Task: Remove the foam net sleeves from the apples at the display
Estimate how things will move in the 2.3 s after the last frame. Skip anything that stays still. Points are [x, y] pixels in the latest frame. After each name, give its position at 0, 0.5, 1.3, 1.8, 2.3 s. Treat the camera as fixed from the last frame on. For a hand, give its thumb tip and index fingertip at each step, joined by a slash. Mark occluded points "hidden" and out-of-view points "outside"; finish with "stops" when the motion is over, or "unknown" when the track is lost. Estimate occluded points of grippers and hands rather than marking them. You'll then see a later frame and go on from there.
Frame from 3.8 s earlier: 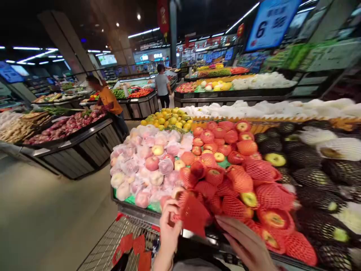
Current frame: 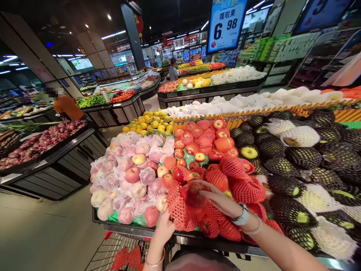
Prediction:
red foam net sleeve: [179, 206] [191, 208] [194, 202] [188, 203] [172, 204]
red apple: [195, 194] [199, 204] [196, 199] [185, 200] [172, 204]
left hand: [181, 217]/[182, 214] [195, 222]/[192, 199] [174, 212]/[167, 195] [195, 216]/[170, 187] [176, 209]/[168, 193]
right hand: [199, 193]/[192, 184] [205, 207]/[198, 192] [210, 198]/[196, 191] [199, 202]/[187, 196] [190, 205]/[186, 190]

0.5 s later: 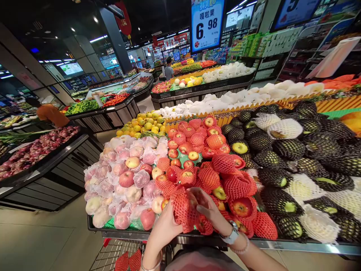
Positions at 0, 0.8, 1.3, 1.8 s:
red foam net sleeve: [183, 209] [186, 201] [180, 203] [165, 205]
red apple: [190, 203] [188, 199] [177, 201] [165, 205]
left hand: [187, 221]/[184, 198] [164, 214]/[158, 197] [187, 216]/[163, 189] [168, 210]/[161, 194]
right hand: [194, 206]/[188, 192] [200, 196]/[187, 191] [190, 202]/[179, 197] [182, 206]/[178, 191]

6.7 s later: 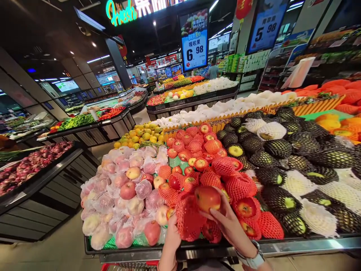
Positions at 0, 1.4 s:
red foam net sleeve: [189, 216] [184, 208]
red-yellow apple: [208, 199] [192, 210]
left hand: [189, 220]/[187, 216] [189, 232]/[159, 197]
right hand: [212, 207]/[211, 188] [203, 206]/[193, 201]

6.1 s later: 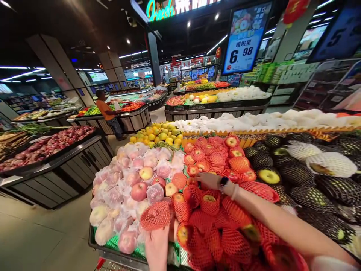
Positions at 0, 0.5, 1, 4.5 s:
red foam net sleeve: hidden hidden [163, 221] [208, 232]
red apple: [192, 181] hidden hidden [208, 226]
right hand: [196, 182]/[194, 181] [184, 182]/[185, 180] [194, 175]/[188, 174] [218, 242]/[201, 224]

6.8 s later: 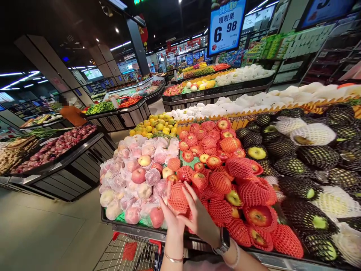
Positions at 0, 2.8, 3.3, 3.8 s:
red foam net sleeve: hidden [129, 251] [125, 260] [161, 219]
left hand: [161, 192]/[174, 183] [140, 244]/[139, 242] [133, 247]/[134, 243] [153, 222]/[155, 204]

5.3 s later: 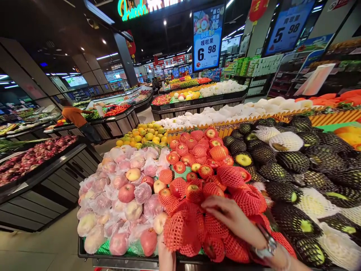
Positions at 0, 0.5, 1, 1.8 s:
red foam net sleeve: [182, 226] [172, 228] [163, 231] [189, 213]
red apple: [192, 177] [189, 172] [187, 166] [201, 207]
right hand: [206, 207]/[199, 208] [182, 168]/[184, 172] [191, 176]/[180, 163] [206, 219]/[194, 197]

